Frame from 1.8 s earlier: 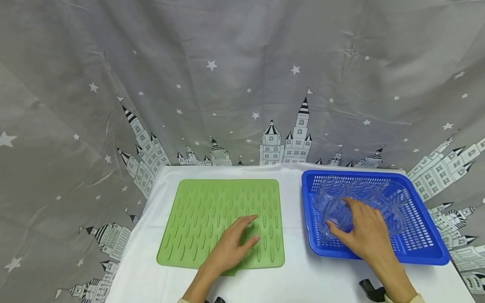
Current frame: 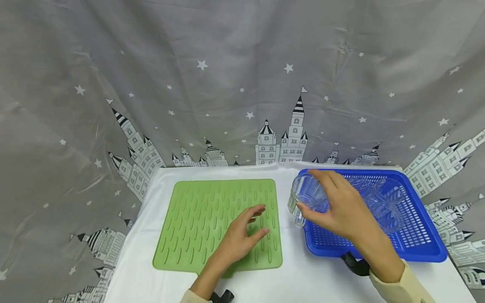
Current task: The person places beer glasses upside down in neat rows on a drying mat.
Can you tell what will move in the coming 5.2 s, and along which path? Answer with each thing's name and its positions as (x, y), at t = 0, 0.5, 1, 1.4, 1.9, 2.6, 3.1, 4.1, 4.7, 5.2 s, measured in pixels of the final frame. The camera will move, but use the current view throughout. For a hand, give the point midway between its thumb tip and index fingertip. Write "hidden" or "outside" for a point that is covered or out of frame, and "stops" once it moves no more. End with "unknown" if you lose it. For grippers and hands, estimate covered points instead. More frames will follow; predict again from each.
clear glass beer mug: (307, 199) (286, 198) (273, 205) (268, 208) (266, 213) (270, 216) (268, 216) (267, 218) (244, 223) (247, 226)
left hand: (259, 217) (258, 212) (259, 213) (259, 215) (260, 218) (261, 221) (253, 222) (240, 221) (233, 214) (237, 216)
right hand: (295, 189) (273, 190) (261, 198) (256, 203) (252, 207) (259, 208) (265, 207) (276, 211) (278, 208) (280, 207)

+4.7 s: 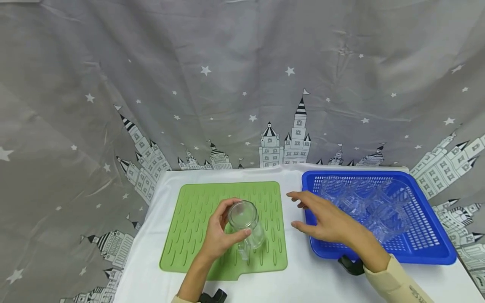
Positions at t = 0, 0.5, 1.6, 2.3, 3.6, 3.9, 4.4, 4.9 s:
clear glass beer mug: (247, 225) (250, 228) (223, 218) (212, 210) (200, 193) (197, 188) (193, 184) (190, 183)
left hand: (237, 215) (241, 217) (214, 208) (202, 199) (188, 182) (186, 177) (182, 175) (180, 175)
right hand: (281, 209) (283, 208) (293, 199) (308, 192) (319, 185) stops

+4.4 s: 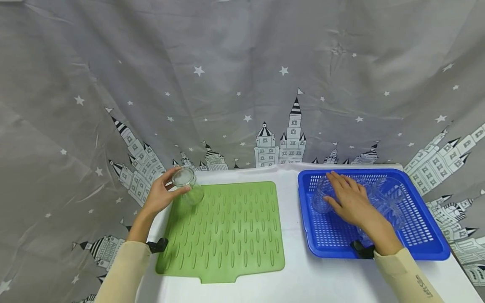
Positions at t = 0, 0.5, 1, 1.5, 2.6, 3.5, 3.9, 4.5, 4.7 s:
left hand: (177, 177) (175, 177) (171, 178) (167, 200) (183, 224) stops

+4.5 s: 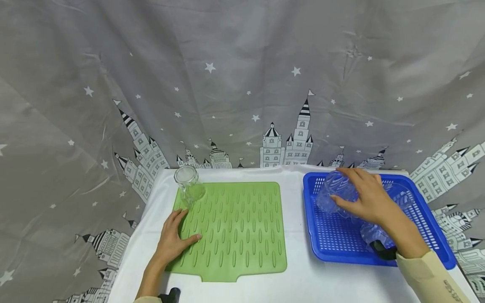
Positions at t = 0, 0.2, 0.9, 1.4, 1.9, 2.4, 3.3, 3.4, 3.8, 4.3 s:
clear glass beer mug: (333, 192) (334, 192) (330, 187) (318, 187) (307, 190) (299, 191) (285, 193) (285, 193) (280, 194) (270, 202)
left hand: (185, 221) (185, 221) (185, 221) (185, 221) (184, 221) (185, 225) (214, 218) (220, 217) (237, 213) (257, 211)
right hand: (324, 183) (324, 183) (321, 178) (309, 179) (296, 180) (288, 182) (273, 184) (273, 184) (267, 186) (256, 194)

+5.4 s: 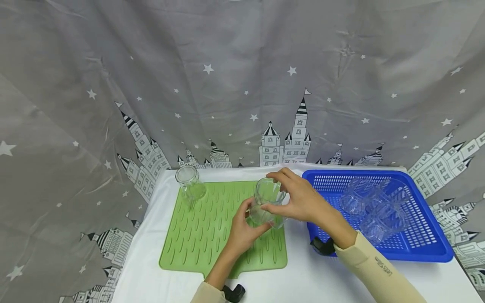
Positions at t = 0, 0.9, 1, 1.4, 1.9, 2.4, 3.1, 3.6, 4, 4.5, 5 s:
clear glass beer mug: (267, 204) (253, 212) (247, 215) (245, 216) (244, 216) (238, 215) (229, 206) (226, 199) (224, 194) (223, 187) (224, 183)
left hand: (256, 210) (235, 205) (235, 206) (236, 207) (235, 207) (232, 207) (221, 197) (218, 190) (217, 185) (215, 178) (217, 176)
right hand: (256, 191) (275, 187) (275, 187) (276, 187) (277, 188) (288, 188) (319, 182) (334, 184) (344, 183) stops

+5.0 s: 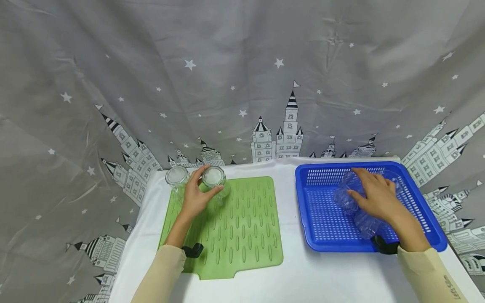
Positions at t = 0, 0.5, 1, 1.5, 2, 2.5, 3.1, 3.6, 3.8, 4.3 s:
clear glass beer mug: (350, 191) (350, 191) (350, 191) (350, 191) (350, 191) (350, 191) (348, 193) (342, 192) (338, 189) (333, 190)
left hand: (208, 176) (206, 172) (203, 174) (198, 189) (196, 214) (197, 225) stops
right hand: (339, 179) (339, 179) (339, 179) (339, 180) (340, 179) (340, 180) (340, 182) (333, 184) (331, 182) (326, 182)

